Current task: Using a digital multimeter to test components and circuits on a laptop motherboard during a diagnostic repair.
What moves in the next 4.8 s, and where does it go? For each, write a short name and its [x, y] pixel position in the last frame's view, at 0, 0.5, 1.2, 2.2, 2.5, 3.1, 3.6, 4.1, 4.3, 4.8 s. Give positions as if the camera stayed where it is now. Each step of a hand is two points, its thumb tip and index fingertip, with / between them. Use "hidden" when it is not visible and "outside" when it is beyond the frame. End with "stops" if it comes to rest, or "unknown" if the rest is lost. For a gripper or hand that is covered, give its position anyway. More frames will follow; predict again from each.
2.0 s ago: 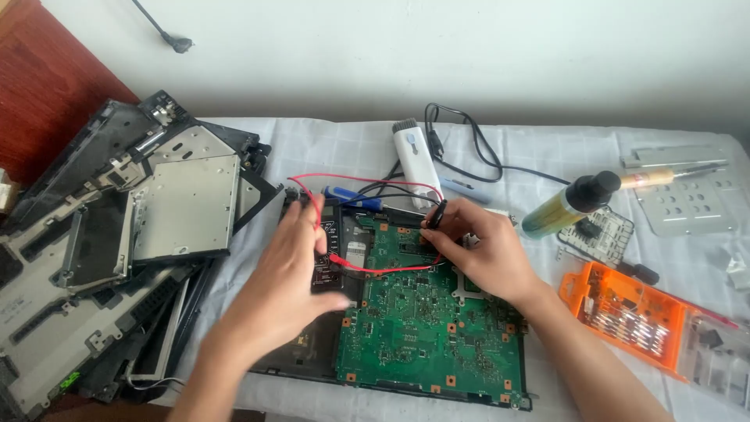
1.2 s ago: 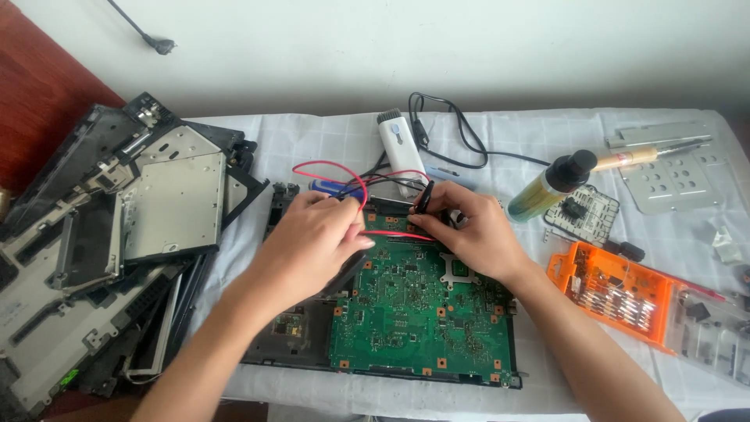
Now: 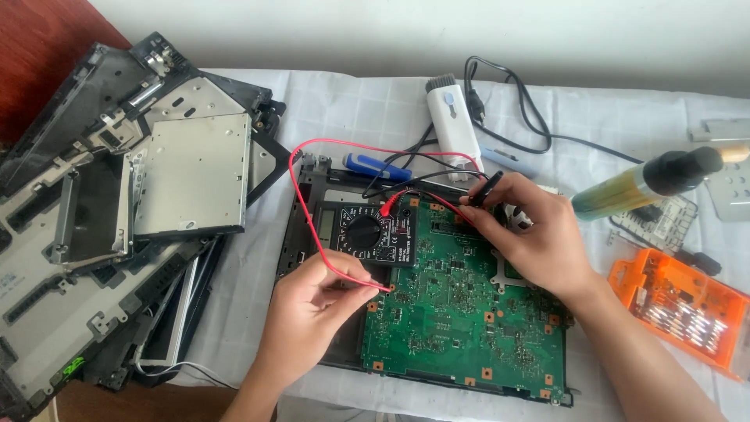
red test probe with lead: [368, 282] [374, 279] [392, 287] [396, 288] [396, 288] [396, 287] [398, 288] [397, 288] [370, 278] [329, 258]
left hand: [372, 291]/[365, 284] [383, 282]/[376, 290] [399, 287]/[390, 296] [402, 287]/[396, 296] [402, 287]/[397, 294] [402, 284]/[396, 289] [406, 289]/[398, 291] [405, 290]/[396, 291] [380, 286]/[366, 281] [334, 261]/[315, 257]

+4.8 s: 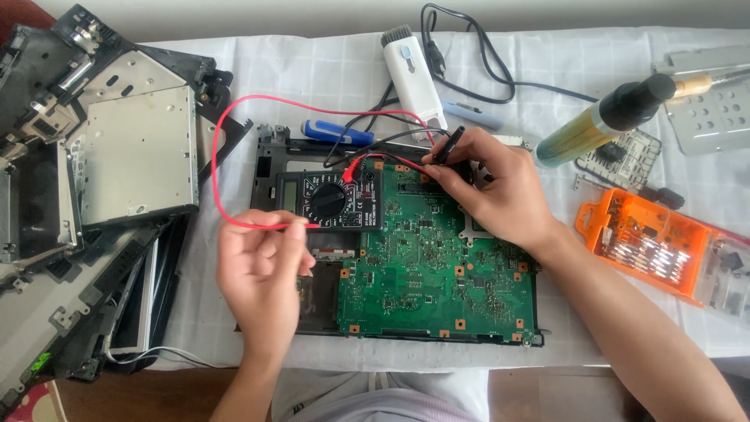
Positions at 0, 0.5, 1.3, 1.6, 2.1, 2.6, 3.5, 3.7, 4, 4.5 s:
red test probe with lead: [291, 226] [366, 240] [382, 174] [383, 184] [382, 242] [377, 244] [381, 247] stops
black test probe with lead: [446, 148] [448, 146] [471, 143] [484, 139] [504, 199] [493, 230] [521, 238] [500, 248] [481, 265] [480, 259]
left hand: [296, 230]/[276, 227] [372, 246]/[368, 236] [386, 176]/[393, 174] [386, 188]/[392, 182] [390, 248]/[383, 246] [384, 251]/[381, 247] [387, 254]/[384, 250] [387, 253]/[385, 249] [388, 252]/[385, 248] [394, 254]/[389, 250]
right hand: [430, 170]/[446, 169] [434, 168]/[435, 154] [448, 161]/[454, 143] [473, 158]/[476, 137] [488, 225]/[496, 214] [472, 252]/[492, 248] [490, 260]/[502, 244] [474, 266]/[478, 252] [465, 276]/[468, 263] [464, 273]/[466, 259]

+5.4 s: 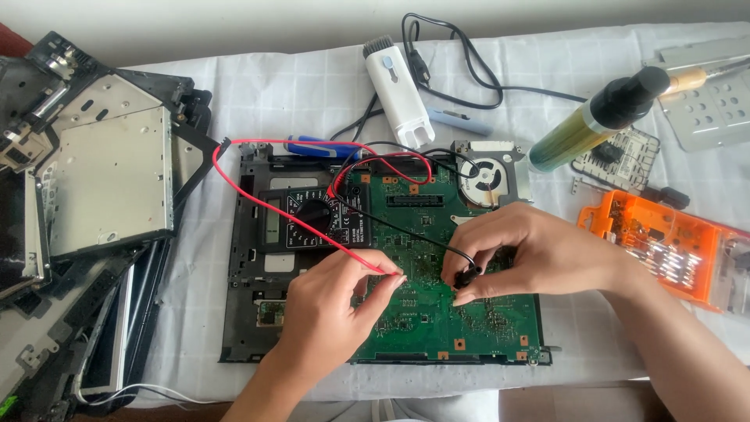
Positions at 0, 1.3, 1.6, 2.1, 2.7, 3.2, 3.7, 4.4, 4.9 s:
black digital multimeter: [313, 218] [343, 224] [358, 225] stops
red test probe with lead: [383, 272] [307, 226] [283, 264] [374, 287] [389, 300] stops
left hand: [396, 274]/[386, 276] [380, 244]/[314, 256] [278, 260]/[321, 261] [385, 282]/[375, 292] [397, 306]/[384, 316] [397, 306]/[372, 329] [393, 302]/[363, 331] [395, 302]/[368, 323] [395, 305]/[369, 325]

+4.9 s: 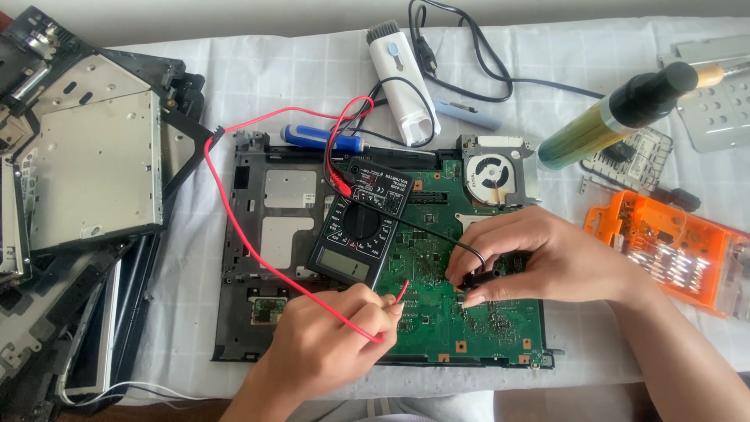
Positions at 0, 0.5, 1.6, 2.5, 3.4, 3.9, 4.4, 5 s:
red test probe with lead: [397, 300] [398, 300] [391, 296] [389, 301] [358, 281] [373, 300] [406, 323] [402, 306]
black test probe with lead: [477, 280] [479, 282] [499, 255] [497, 194] [495, 198] [488, 217] [586, 255] [569, 285]
left hand: [398, 307]/[371, 329] [400, 305]/[368, 328] [388, 298]/[386, 310] [398, 301]/[405, 280] [361, 281]/[361, 273] [390, 299]/[384, 288] [416, 323]/[410, 312] [408, 298]/[402, 298]
right hand: [468, 305]/[453, 292] [471, 310]/[452, 291] [491, 292]/[473, 274] [483, 236]/[476, 213] [486, 238]/[497, 232] [480, 253]/[482, 241] [551, 279]/[561, 264] [539, 296]/[544, 282]

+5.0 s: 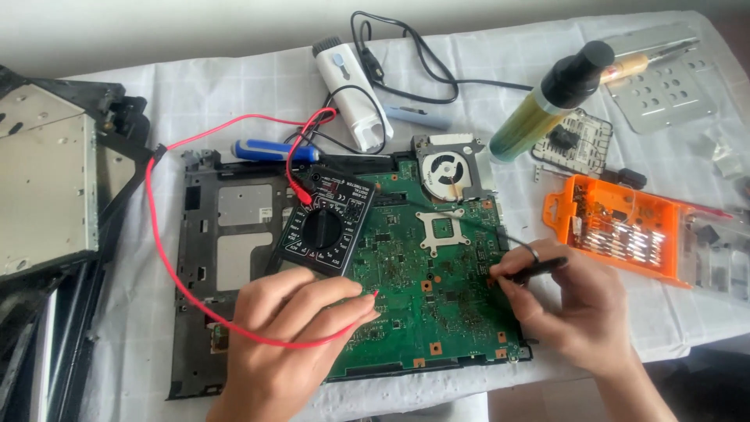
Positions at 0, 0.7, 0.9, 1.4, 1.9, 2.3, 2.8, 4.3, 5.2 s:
red test probe with lead: [363, 311] [392, 302] [386, 300] [387, 293] [387, 295] [386, 298] [386, 298] [386, 299] [321, 314]
black test probe with lead: [533, 271] [540, 266] [539, 267] [538, 267] [538, 265] [536, 262] [534, 260] [532, 257] [529, 256]
left hand: [371, 302]/[363, 302] [399, 307]/[388, 311] [393, 307]/[386, 296] [398, 301]/[385, 292] [398, 304]/[386, 294] [398, 306]/[386, 295] [394, 304]/[383, 296] [396, 302]/[381, 298] [308, 311]/[323, 317]

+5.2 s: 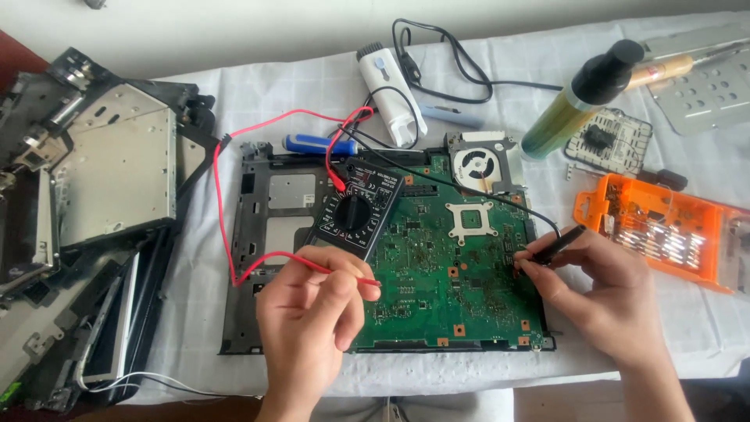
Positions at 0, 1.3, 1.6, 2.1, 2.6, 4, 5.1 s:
red test probe with lead: [355, 279] [407, 262] [406, 262] [408, 261] [410, 262] [419, 274] [421, 266]
left hand: [344, 274]/[356, 283] [420, 263]/[417, 260] [422, 261]/[416, 258] [421, 263]/[413, 259] [426, 263]/[418, 259] [432, 275]/[432, 265] [433, 276]/[425, 284]

